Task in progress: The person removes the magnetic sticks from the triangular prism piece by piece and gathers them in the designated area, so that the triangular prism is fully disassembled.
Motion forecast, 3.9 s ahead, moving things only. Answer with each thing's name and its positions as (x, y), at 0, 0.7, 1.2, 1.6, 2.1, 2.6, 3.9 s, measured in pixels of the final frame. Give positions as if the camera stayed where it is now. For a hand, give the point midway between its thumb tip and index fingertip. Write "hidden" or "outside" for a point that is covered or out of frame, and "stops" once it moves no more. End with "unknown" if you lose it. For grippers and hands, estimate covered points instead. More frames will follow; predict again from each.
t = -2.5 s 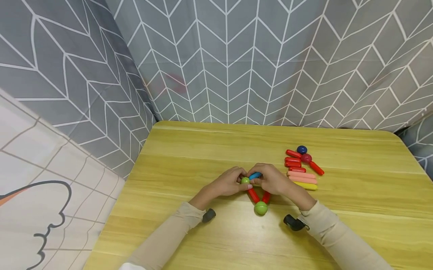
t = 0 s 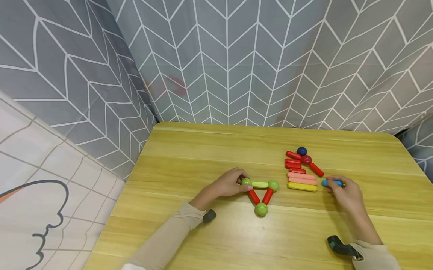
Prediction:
green magnetic ball: (246, 183) (247, 184) (246, 188) (244, 184) (246, 184) (247, 189) (251, 199)
green magnetic ball: (261, 210) (262, 211) (268, 207) (269, 195) (271, 184) stops
green magnetic ball: (273, 185) (273, 186) (271, 180) (264, 170) (254, 164) (250, 167) hidden
red magnetic stick: (254, 197) (254, 197) (257, 196) (256, 188) (258, 184) (258, 187) (261, 190)
red magnetic stick: (268, 196) (268, 196) (270, 192) (266, 181) (262, 173) (260, 175) (260, 178)
light green magnetic stick: (260, 184) (260, 185) (259, 183) (255, 175) (250, 172) (249, 175) hidden
left hand: (249, 185) (254, 188) (252, 193) (250, 186) (250, 186) (252, 191) (258, 178)
right hand: (327, 180) (326, 181) (324, 180) (324, 180) (325, 179) (325, 175) (266, 184)

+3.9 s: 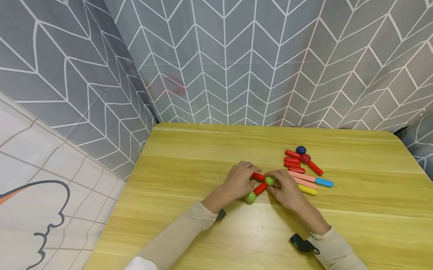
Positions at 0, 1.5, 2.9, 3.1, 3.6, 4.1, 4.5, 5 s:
green magnetic ball: (270, 181) (269, 180) (314, 166) (312, 167) stops
right hand: (265, 183) (261, 181) (309, 165) (308, 167) (308, 168) (308, 167) (308, 166) (300, 164)

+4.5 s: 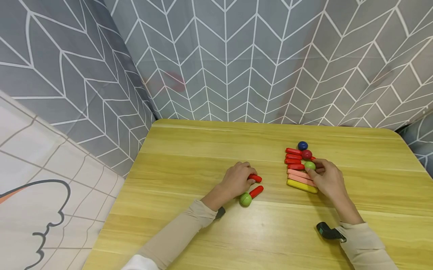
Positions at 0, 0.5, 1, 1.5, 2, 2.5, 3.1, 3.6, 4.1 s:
left hand: (254, 180) (254, 178) (252, 179) (251, 193) stops
right hand: (309, 164) (302, 162) (270, 179) (253, 196) (250, 196) (252, 196) stops

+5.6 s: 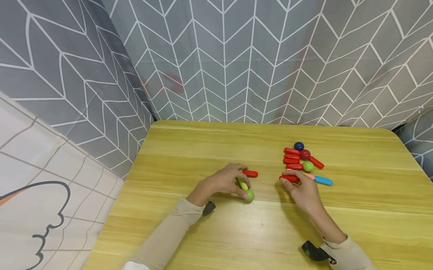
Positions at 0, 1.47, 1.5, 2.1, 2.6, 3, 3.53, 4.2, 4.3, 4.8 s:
green magnetic ball: (249, 196) (249, 196) (249, 196) (249, 195) (250, 195) (249, 194) (256, 191) (260, 188) stops
red magnetic stick: (290, 178) (324, 173) stops
left hand: (247, 195) (247, 196) (247, 196) (247, 195) (248, 194) (242, 189) stops
right hand: (281, 177) (320, 171) (320, 171) (316, 171) (317, 171) (313, 167) (275, 178) (252, 190) stops

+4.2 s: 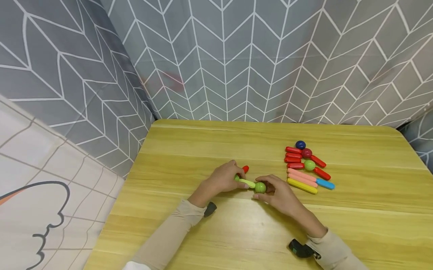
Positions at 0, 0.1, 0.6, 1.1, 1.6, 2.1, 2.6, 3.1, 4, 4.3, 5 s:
green magnetic ball: (260, 187) (260, 188) (261, 187) (262, 185) (261, 186) (265, 185) (272, 181) (295, 172) (311, 170) stops
right hand: (253, 189) (252, 188) (252, 189) (252, 186) (252, 187) (255, 185) (264, 181) (289, 170) (309, 168) stops

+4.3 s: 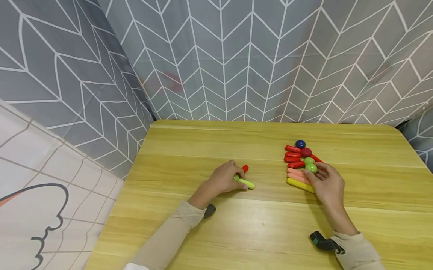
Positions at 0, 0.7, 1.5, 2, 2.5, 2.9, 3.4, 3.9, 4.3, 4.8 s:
red magnetic stick: (245, 169) (245, 169) (246, 171) (246, 171) (254, 181) stops
light green magnetic stick: (247, 183) (247, 183) (248, 185) (249, 185) (249, 195) (249, 195) (250, 194) stops
left hand: (244, 187) (245, 187) (245, 185) (244, 177) (247, 185) stops
right hand: (309, 167) (308, 167) (304, 163) (273, 171) (253, 181) (251, 183) (250, 183) (247, 182) stops

